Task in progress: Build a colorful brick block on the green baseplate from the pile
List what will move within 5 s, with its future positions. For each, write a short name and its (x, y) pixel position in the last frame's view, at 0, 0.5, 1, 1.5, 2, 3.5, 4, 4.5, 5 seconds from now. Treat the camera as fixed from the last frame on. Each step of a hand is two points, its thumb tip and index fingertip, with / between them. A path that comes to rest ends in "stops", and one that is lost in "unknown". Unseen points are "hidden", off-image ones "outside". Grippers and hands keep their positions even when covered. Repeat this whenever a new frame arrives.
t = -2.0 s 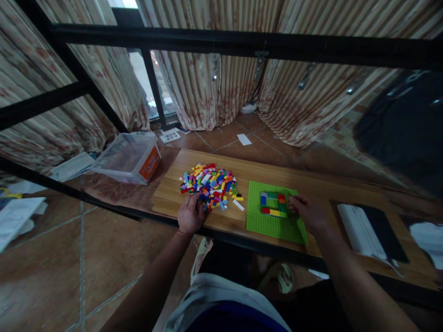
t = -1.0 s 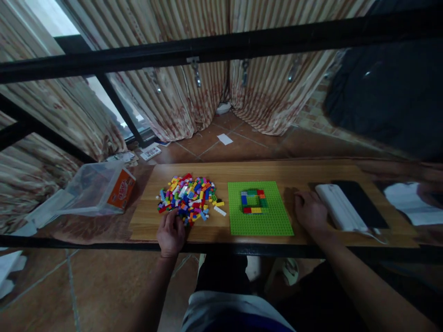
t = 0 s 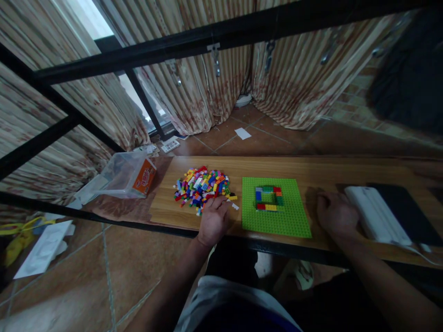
long white brick: (235, 207) (243, 202) (269, 195) stops
left hand: (227, 211)/(232, 204) (241, 203)/(242, 204) (263, 196)/(262, 199) (269, 193)/(268, 196) (261, 192)/(267, 188) (260, 192)/(260, 195) (261, 193)/(261, 197) (260, 192)/(260, 195) (261, 191)/(260, 183)

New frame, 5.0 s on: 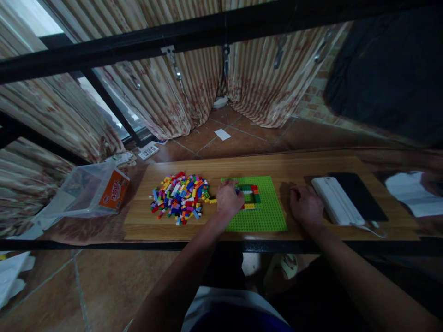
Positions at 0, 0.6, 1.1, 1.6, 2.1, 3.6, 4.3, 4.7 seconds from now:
green baseplate with brick structure: (254, 205) (253, 205) (254, 202) (259, 196) (260, 195) (242, 203) stops
left hand: (239, 192)/(239, 184) (246, 192)/(244, 187) (245, 191)/(243, 188) (251, 186)/(240, 185) (252, 193)/(240, 191) (135, 208)/(136, 201) (140, 208)/(143, 201) (140, 206)/(143, 200)
right hand: (293, 191)/(290, 190) (293, 191)/(291, 190) (292, 191)/(290, 190) (303, 190)/(301, 187) (297, 190)/(296, 189) (202, 206)/(199, 204) (181, 198)/(180, 195) (215, 210)/(214, 204)

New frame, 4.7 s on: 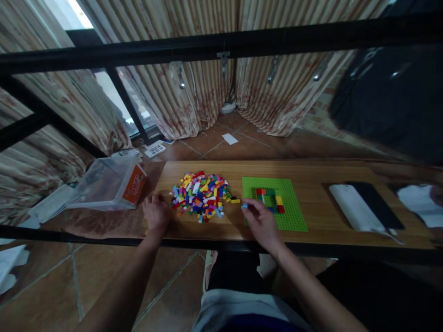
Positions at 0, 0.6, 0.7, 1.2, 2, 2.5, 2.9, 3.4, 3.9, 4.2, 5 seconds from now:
small light blue brick: (244, 206) (293, 204) (286, 202) (269, 197) (267, 197) (267, 198) (267, 200) (267, 201) (267, 197) stops
right hand: (244, 208)/(241, 202) (290, 207)/(290, 201) (285, 205)/(286, 201) (268, 197)/(269, 198) (271, 198)/(268, 199) (271, 200)/(268, 202) (270, 203)/(269, 204) (270, 203)/(267, 201) (269, 199)/(267, 199) (269, 197)/(267, 195) (267, 194)/(268, 186)

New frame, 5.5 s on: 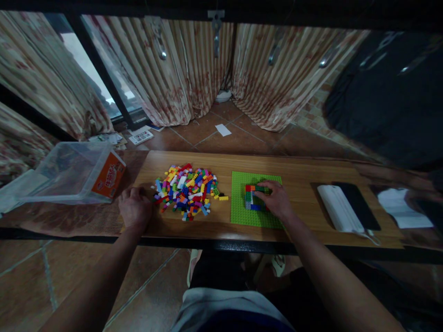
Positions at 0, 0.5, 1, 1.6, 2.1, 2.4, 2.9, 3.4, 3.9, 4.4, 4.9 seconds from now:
right hand: (255, 191)/(256, 187) (254, 191)/(256, 186) (259, 194)/(257, 185) (259, 191)/(256, 186) (259, 191)/(256, 186) (259, 191)/(256, 186) (254, 190)/(255, 186) (253, 190)/(255, 187) (280, 195)/(281, 189) (269, 214)/(272, 206) (271, 213)/(273, 203)

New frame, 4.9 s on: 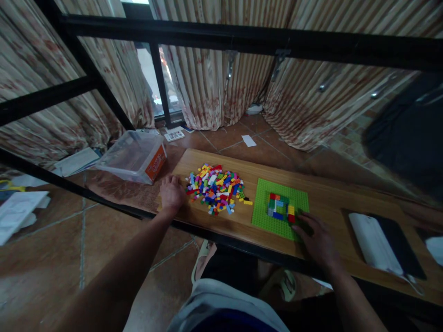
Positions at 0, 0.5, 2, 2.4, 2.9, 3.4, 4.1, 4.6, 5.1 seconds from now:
right hand: (294, 226)/(296, 218) (296, 223)/(295, 215) (234, 204)/(233, 202) (240, 203)/(238, 204) (245, 203)/(244, 204) (248, 204)/(247, 201) (246, 209)/(245, 209) (237, 202)/(235, 205) (238, 197)/(235, 191)

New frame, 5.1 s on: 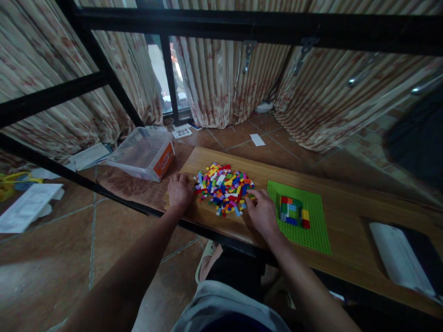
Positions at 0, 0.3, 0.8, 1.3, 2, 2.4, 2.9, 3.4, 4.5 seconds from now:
small dark blue brick: (258, 207) (260, 205) (263, 203) (309, 228) (295, 209) stops
right hand: (248, 198)/(244, 193) (244, 194)/(242, 185) (262, 208)/(263, 200) (318, 231)/(312, 223) (299, 214)/(290, 202) (296, 214)/(286, 201) (312, 207)/(316, 202) (296, 206)/(309, 203) (305, 210)/(310, 204)

